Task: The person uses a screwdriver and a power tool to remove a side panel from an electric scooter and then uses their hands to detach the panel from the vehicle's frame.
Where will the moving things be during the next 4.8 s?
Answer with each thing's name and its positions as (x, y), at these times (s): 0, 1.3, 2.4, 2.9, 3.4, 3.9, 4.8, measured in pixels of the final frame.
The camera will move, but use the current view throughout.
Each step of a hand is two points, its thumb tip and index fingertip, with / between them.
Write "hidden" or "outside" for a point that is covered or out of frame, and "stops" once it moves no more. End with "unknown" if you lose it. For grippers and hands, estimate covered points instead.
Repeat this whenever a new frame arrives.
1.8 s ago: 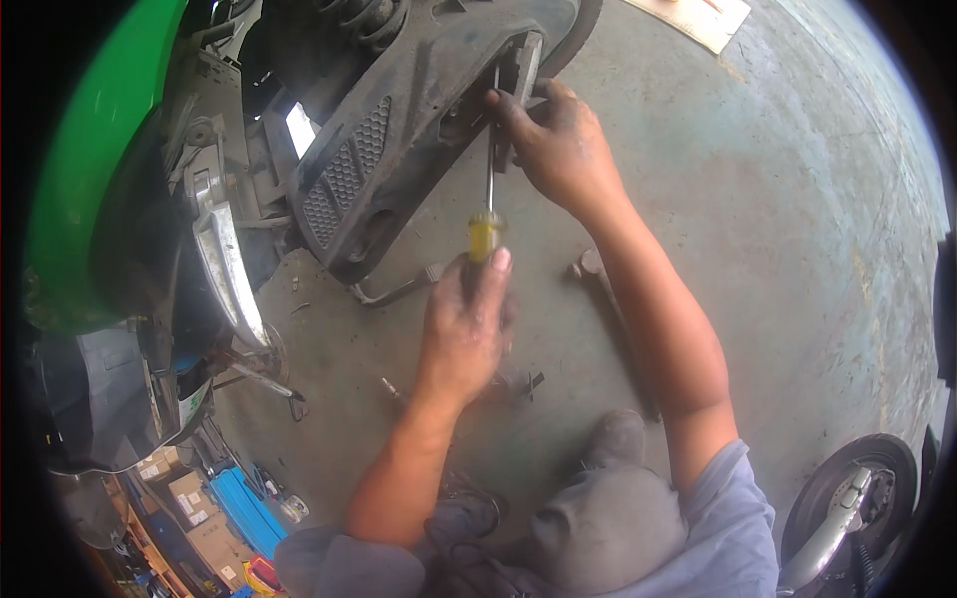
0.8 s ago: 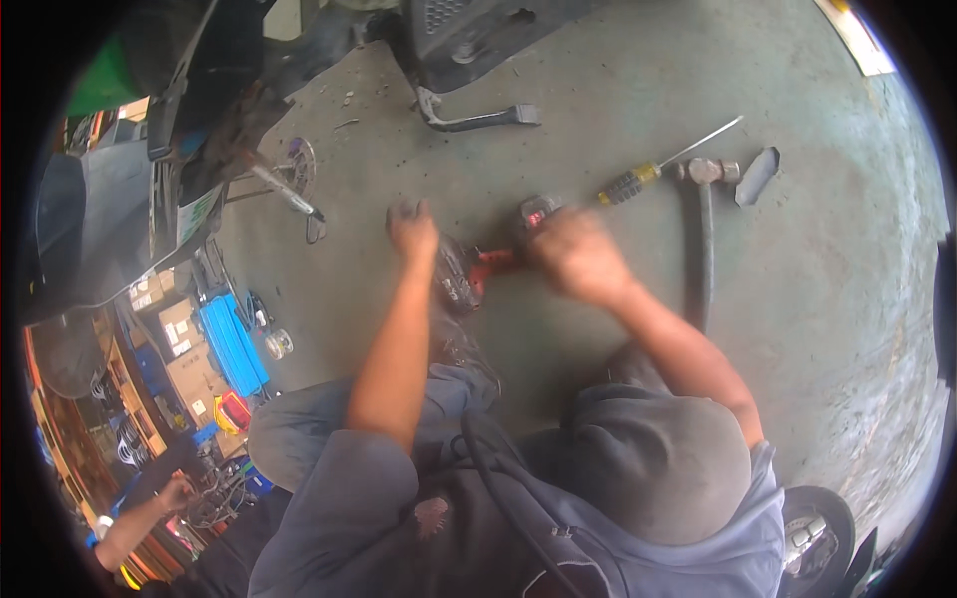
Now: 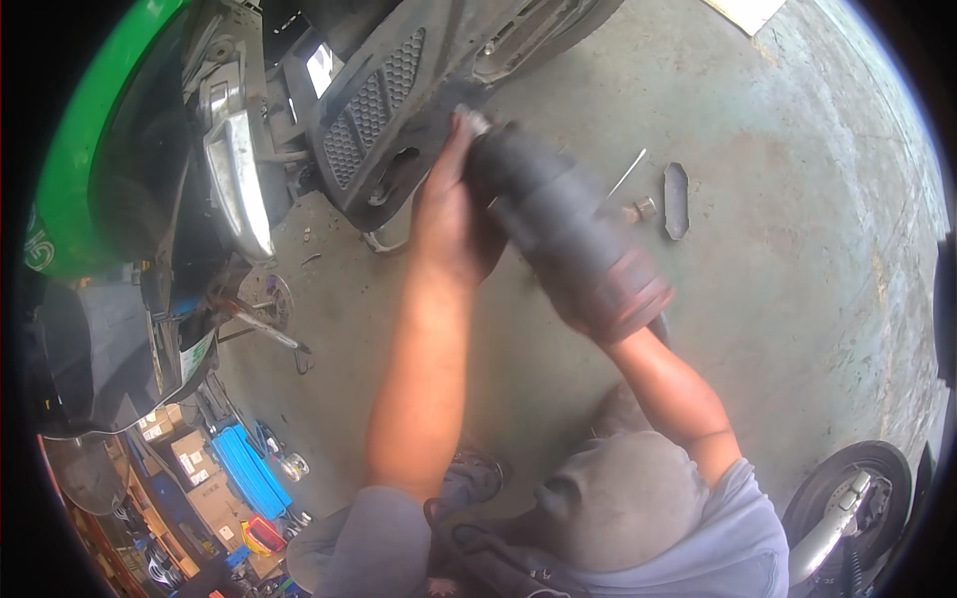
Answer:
gray plastic scooter side panel: (431, 87) (431, 87) (452, 61) (507, 77) (481, 271) (469, 273) (470, 289)
red and black cordless impact wrench: (565, 232) (579, 156) (581, 172) (636, 208) (576, 337) (538, 352) (538, 352)
black-handled hammer: (646, 227) (646, 227) (646, 227) (646, 227) (646, 227) (646, 227) (660, 82)
metal socket bit: (473, 120) (503, 62) (491, 65) (549, 115) (512, 219) (485, 296) (485, 296)
left hand: (455, 123)/(501, 126) (510, 50)/(539, 60) (455, 75)/(390, 73) (563, 114)/(446, 78) (498, 301)/(435, 275) (469, 286)/(418, 256) outside/(159, 594)
right hand: (543, 278)/(537, 231) (594, 182)/(603, 143) (568, 206)/(575, 163) (607, 228)/(608, 204) (554, 351)/(549, 342) (602, 328)/(606, 310) outside/(623, 41)

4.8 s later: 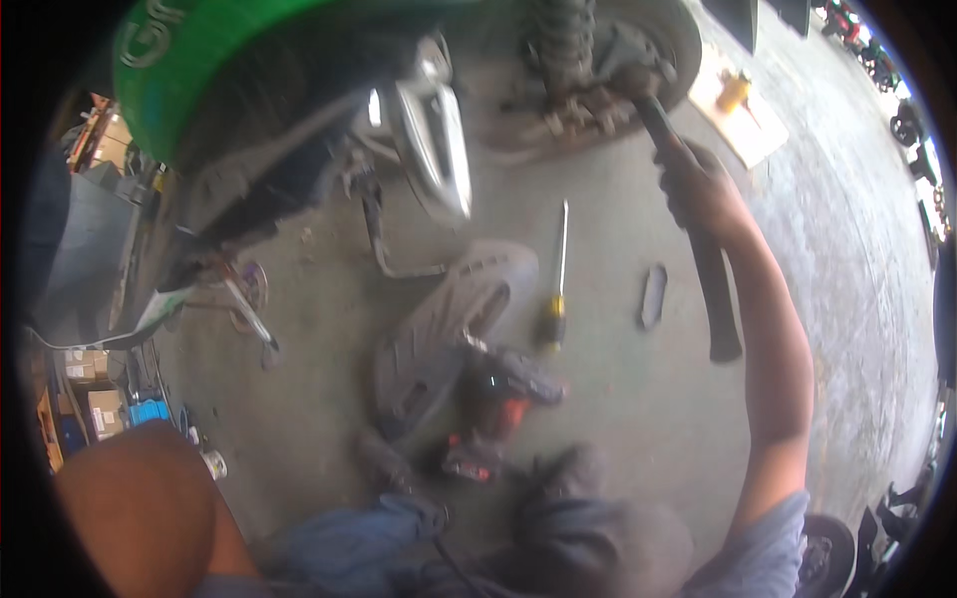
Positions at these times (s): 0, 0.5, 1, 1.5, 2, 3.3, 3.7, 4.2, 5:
red and black cordless impact wrench: (505, 401) (505, 401) (505, 401) (505, 401) (505, 401) (505, 401) (505, 401) (505, 401) (539, 397)
black-handled hammer: (691, 202) (698, 197) (686, 217) (603, 248) (624, 331) (632, 372) stops
metal socket bit: (476, 344) (476, 344) (476, 344) (476, 344) (476, 344) (476, 344) (476, 344) (476, 344) (513, 338)
right hand: (675, 133)/(665, 163) (684, 148)/(674, 170) (667, 160)/(664, 182) (554, 147)/(569, 152) (625, 344)/(638, 331) (611, 325)/(598, 316) (502, 346)/(485, 314) (508, 512)/(525, 507) (522, 404)/(558, 400)

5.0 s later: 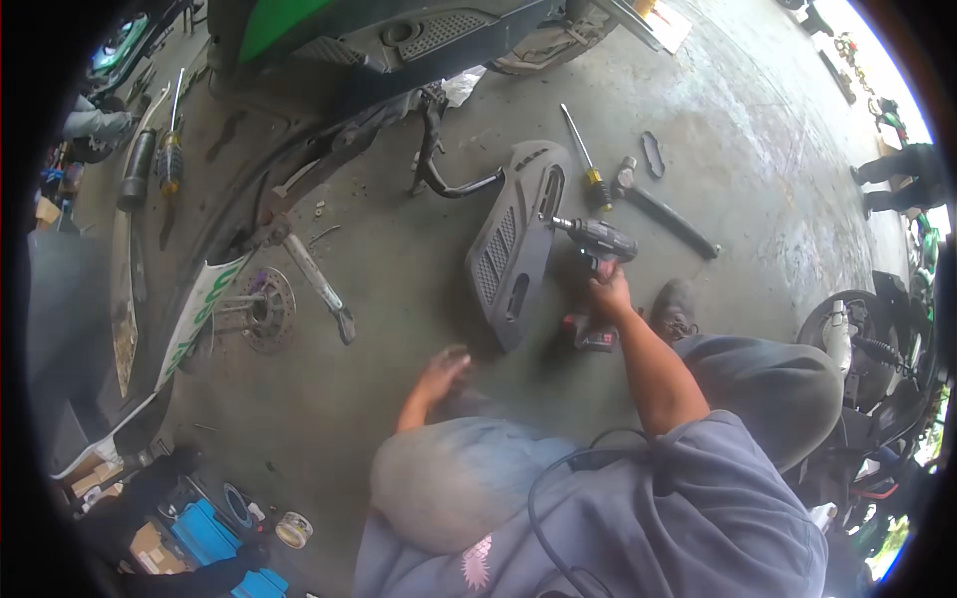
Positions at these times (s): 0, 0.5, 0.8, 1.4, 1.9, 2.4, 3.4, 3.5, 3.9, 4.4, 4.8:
gray plastic scooter side panel: (513, 239) (527, 248) (500, 267) (546, 149) (570, 167) (569, 183) (562, 181) (568, 180) (557, 131) (553, 62) (562, 81)
red and black cordless impact wrench: (601, 265) (611, 313) (615, 297) stops
metal socket bit: (561, 223) (578, 259) hidden hidden hidden (587, 244) stops
left hand: (465, 364)/(457, 352) (488, 320)/(468, 292) (430, 358)/(419, 326) (455, 228)/(412, 194) (535, 204)/(473, 199) (483, 256)/(440, 252) (482, 250)/(446, 238) (487, 243)/(454, 233) (498, 170)/(466, 155) (494, 83)/(474, 85) (530, 126)/(503, 110)
right hand: (589, 279)/(612, 266) (587, 283)/(604, 280) (536, 236)/(562, 231) (606, 131)/(608, 140) (590, 138)/(602, 145) (574, 40)/(560, 49) (595, 96)/(591, 109) (598, 117)/(598, 137) (629, 92)/(621, 105) (593, 75)/(606, 62) (579, 84)/(577, 80)

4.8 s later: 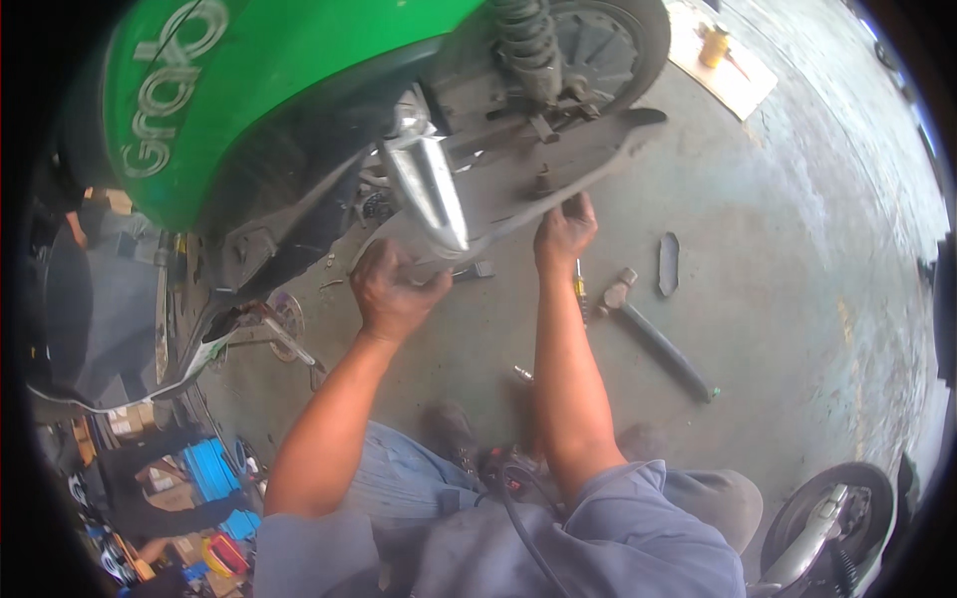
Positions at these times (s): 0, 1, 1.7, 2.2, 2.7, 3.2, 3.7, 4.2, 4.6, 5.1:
gray plastic scooter side panel: (516, 191) (540, 170) (555, 144) (558, 133) (546, 131) (556, 137) (545, 136) (548, 135) (529, 137) (524, 154)
left hand: (443, 266)/(411, 249) (452, 244)/(429, 225) (449, 232)/(422, 190) (443, 201)/(418, 190) (449, 202)/(423, 193) (457, 193)/(454, 164) (454, 197)/(459, 167) (464, 192)/(442, 171) (457, 182)/(446, 166) (466, 180)/(458, 166)
right hand: (550, 189)/(552, 181) (571, 168)/(570, 171) (565, 166)/(569, 167) (570, 165)/(581, 161) (564, 160)/(575, 153) (575, 161)/(586, 155) (568, 162)/(578, 154) (574, 163)/(580, 161) (570, 155)/(576, 152) (588, 160)/(593, 153)

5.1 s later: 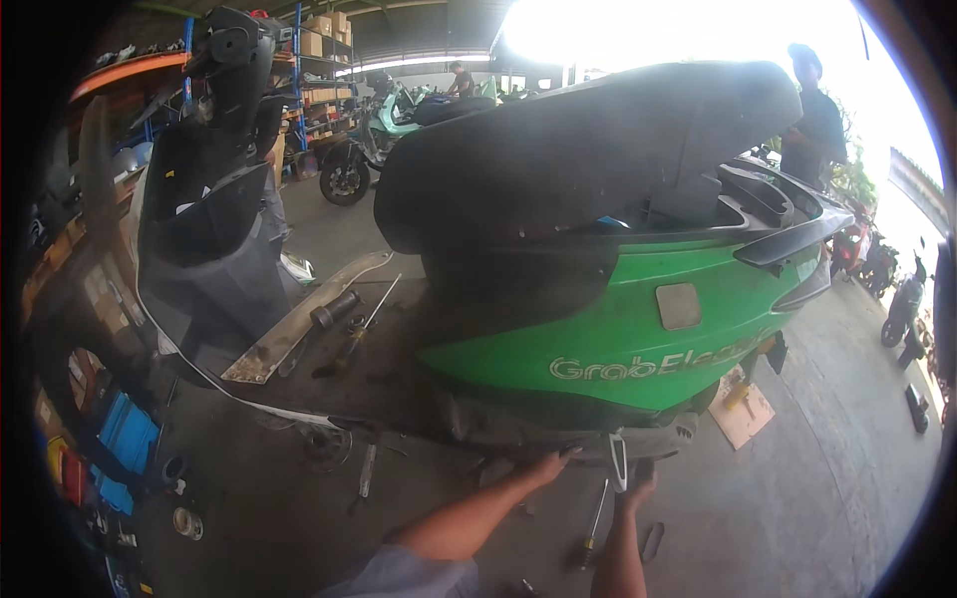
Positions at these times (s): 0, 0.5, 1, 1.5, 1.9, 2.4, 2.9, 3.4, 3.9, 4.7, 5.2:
gray plastic scooter side panel: (606, 444) (604, 436) (620, 435) (610, 432) (608, 436) (600, 436) (626, 432) (626, 422) (626, 424) (663, 432) (663, 432)
left hand: (577, 447)/(572, 436) (583, 448)/(560, 436) (561, 451)/(544, 426) (559, 447)/(538, 431) (583, 444)/(562, 435) (572, 445)/(560, 440) (538, 420)/(529, 393) (532, 415)/(521, 382) (523, 418)/(511, 379) (511, 511)/(492, 488) (765, 572)/(753, 543)
right hand: (635, 459)/(639, 456) (634, 455)/(637, 452) (628, 455)/(631, 454) (628, 453)/(629, 453) (635, 455)/(637, 455) (628, 455)/(633, 452) (621, 448)/(630, 441) (609, 442)/(623, 432) (606, 445)/(620, 437) outside unknown

